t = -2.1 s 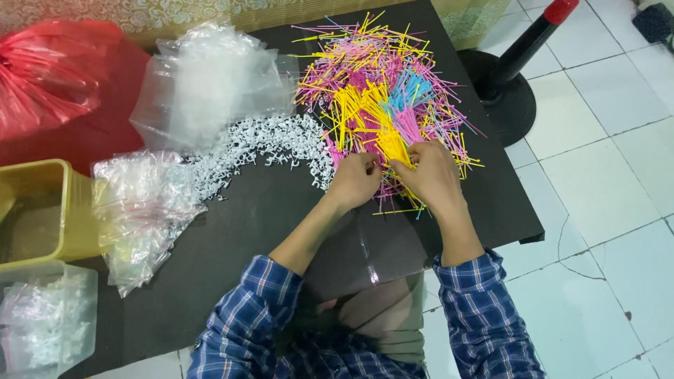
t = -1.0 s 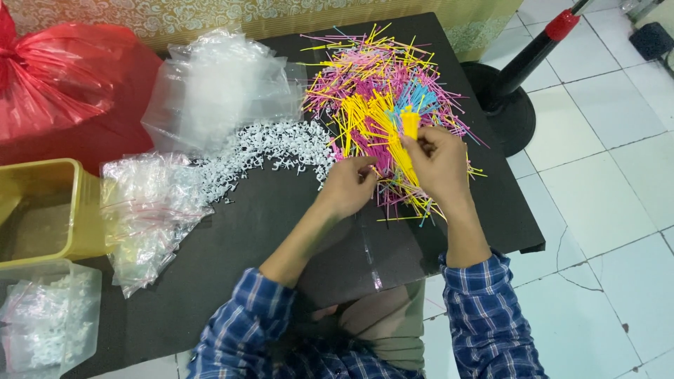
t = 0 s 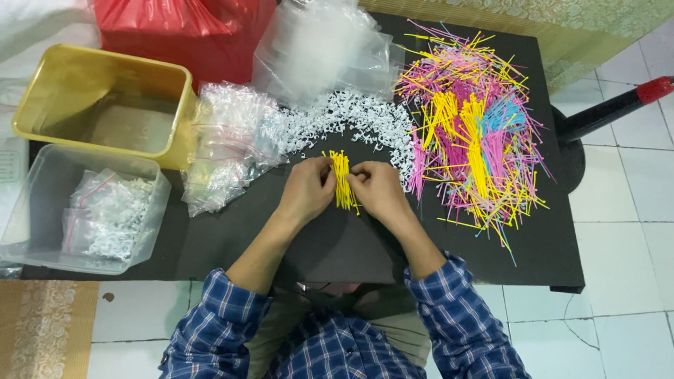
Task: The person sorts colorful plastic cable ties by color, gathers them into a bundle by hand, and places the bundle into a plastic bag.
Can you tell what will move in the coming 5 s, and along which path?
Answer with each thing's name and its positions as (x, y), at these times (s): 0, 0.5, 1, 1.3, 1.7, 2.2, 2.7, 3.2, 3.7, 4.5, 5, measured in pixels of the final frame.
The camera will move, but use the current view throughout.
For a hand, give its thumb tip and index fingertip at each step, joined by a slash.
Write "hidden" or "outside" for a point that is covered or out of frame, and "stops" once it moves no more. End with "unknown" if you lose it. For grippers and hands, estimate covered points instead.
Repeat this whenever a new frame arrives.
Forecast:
left hand: (332, 173)/(333, 164) (360, 175)/(339, 157) (354, 176)/(344, 158) (352, 177)/(345, 158) (348, 179)/(345, 160) (347, 183)/(347, 165) (346, 183)/(348, 165) stops
right hand: (349, 176)/(351, 173) (386, 208)/(387, 196) (380, 207)/(380, 191) (382, 200)/(371, 183) (385, 229)/(379, 216) (387, 242)/(391, 248) (365, 195)/(372, 198) (378, 186)/(381, 183) (377, 193)/(372, 187) (380, 209)/(384, 212) (365, 219)/(369, 213)

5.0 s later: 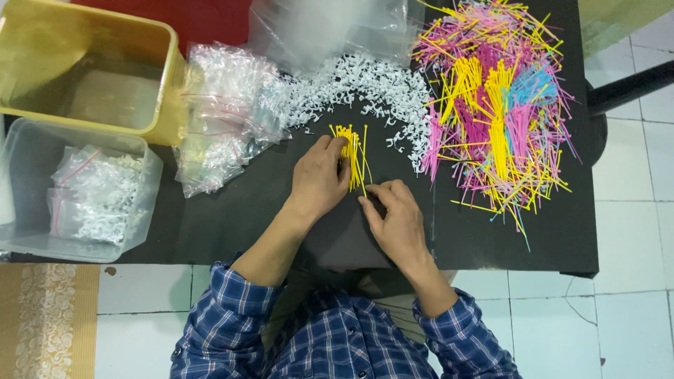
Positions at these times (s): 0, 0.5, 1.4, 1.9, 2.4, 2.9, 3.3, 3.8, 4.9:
small bunch of yellow cable ties: hidden hidden hidden hidden hidden hidden hidden (519, 121) (557, 107)
left hand: (343, 162)/(344, 143) (343, 162)/(344, 144) (345, 163)/(339, 142) (376, 199)/(343, 133) (372, 198)/(345, 133) (379, 186)/(354, 129) (428, 167)/(430, 147) (487, 149)/(497, 136) (494, 148)/(511, 130)
right hand: (362, 197)/(367, 191) (404, 224)/(397, 218) (372, 177)/(370, 161) (376, 168)/(367, 156) (375, 152)/(363, 124) (394, 138)/(387, 121) (517, 125)/(522, 122) (511, 142)/(519, 138) (549, 120)/(546, 121)

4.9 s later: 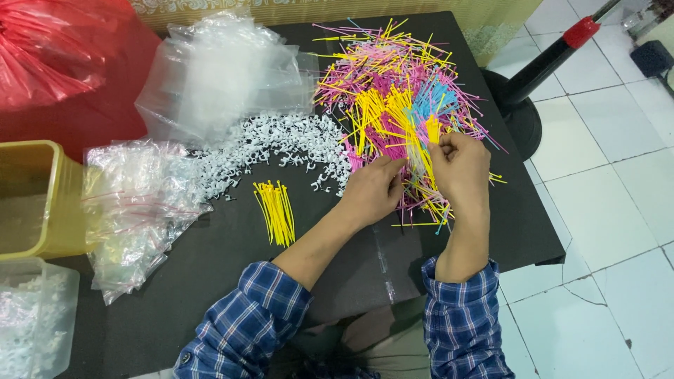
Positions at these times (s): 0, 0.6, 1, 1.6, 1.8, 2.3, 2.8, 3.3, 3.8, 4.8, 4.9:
small bunch of yellow cable ties: (434, 135) (315, 198) (284, 206) (296, 196) (346, 169) (395, 127) hidden hidden hidden hidden hidden
left hand: (397, 183)/(407, 163) (287, 160)/(293, 143) (247, 187)/(253, 178) (256, 190)/(263, 181) (260, 191)/(266, 183) (254, 204)/(255, 206) (264, 217)/(257, 218) (264, 218)/(260, 218) (213, 159)/(203, 152) (243, 116)/(248, 113) (242, 110)/(247, 109)
right hand: (432, 147)/(432, 148) (321, 201)/(316, 196) (281, 208)/(289, 210) (292, 197)/(295, 197) (338, 165)/(345, 168) (388, 143)/(391, 142) (289, 214)/(293, 205) (289, 217)/(290, 209) (281, 207)/(280, 203) (283, 212)/(283, 209) (284, 212)/(282, 208)

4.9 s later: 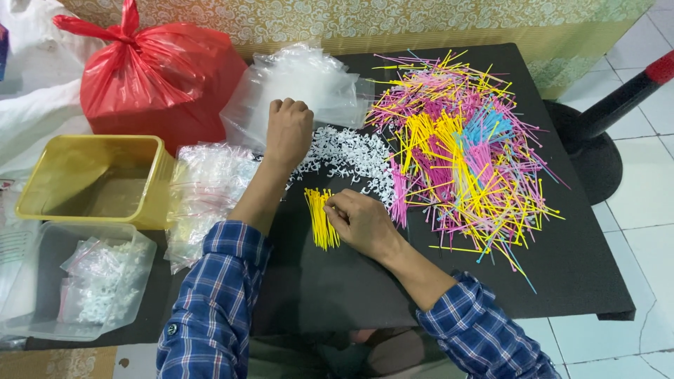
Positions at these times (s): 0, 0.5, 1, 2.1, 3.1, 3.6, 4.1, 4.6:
bundle of yellow cable ties: (321, 218) (321, 218) (321, 218) (321, 218) (325, 239) (343, 235) stops
clear plastic bag: (269, 114) (266, 111) (260, 109) (326, 153) (325, 146) (334, 152) stops
left hand: (304, 121)/(308, 121) (301, 134)/(290, 109) (287, 128)/(282, 126) (301, 154)/(283, 121) (316, 157)/(323, 143) (329, 168)/(332, 145) (327, 186)/(327, 157) (322, 182)/(322, 169)
right hand: (328, 209)/(326, 207) (327, 209)/(327, 208) (329, 210)/(327, 206) (342, 166)/(353, 138) (317, 224)/(312, 200) (342, 190)/(344, 161) (335, 189)/(337, 170) (345, 181)/(344, 180)

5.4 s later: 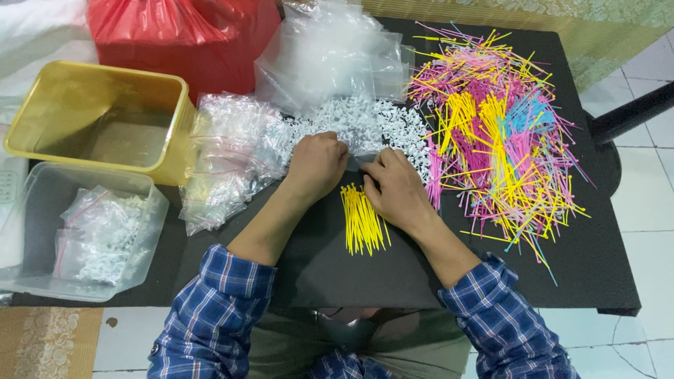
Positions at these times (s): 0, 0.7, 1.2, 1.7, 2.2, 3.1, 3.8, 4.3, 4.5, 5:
bundle of yellow cable ties: (362, 219) (362, 207) (364, 207) (364, 200) (362, 200) (362, 198) (359, 191) (363, 182) (366, 178) (367, 174)
left hand: (342, 155)/(341, 158) (343, 160)/(344, 159) (347, 157)/(350, 157) stops
right hand: (365, 179)/(364, 173) (359, 215)/(371, 207) (375, 202)/(375, 202) (376, 184)/(378, 185) (374, 174)/(371, 179) (366, 191)/(383, 184) (357, 213)/(367, 206) (376, 202)/(378, 202) (387, 189)/(387, 189) (365, 179)/(378, 174)

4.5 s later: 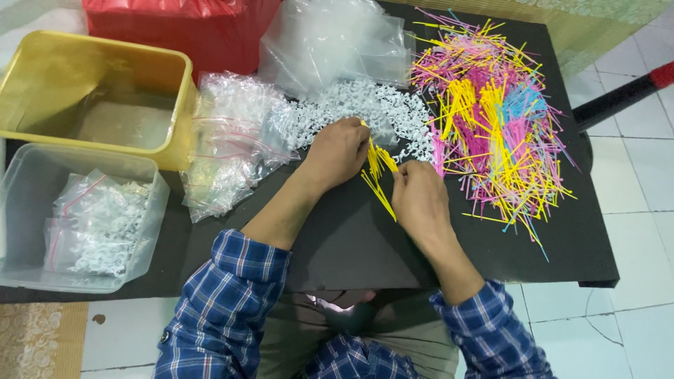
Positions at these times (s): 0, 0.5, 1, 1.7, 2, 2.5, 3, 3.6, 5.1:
clear plastic bag: (370, 122) (369, 120) (369, 121) (369, 120) (367, 123) (368, 124) (367, 122) (368, 124) (374, 139)
left hand: (363, 146)/(363, 146) (364, 143)/(364, 145) (363, 144)/(363, 147) (362, 144)/(363, 147) (362, 145)/(362, 149) (362, 147)/(362, 150) (361, 151)/(364, 147) (361, 161)/(363, 158) (359, 171)/(355, 167)
right hand: (400, 174)/(399, 175) (379, 164)/(391, 159) (379, 203)/(382, 203) (399, 180)/(404, 178) (371, 177)/(375, 172) (378, 168)/(376, 167) (377, 200)/(402, 181) (398, 189)/(410, 176) (390, 156)/(389, 155)

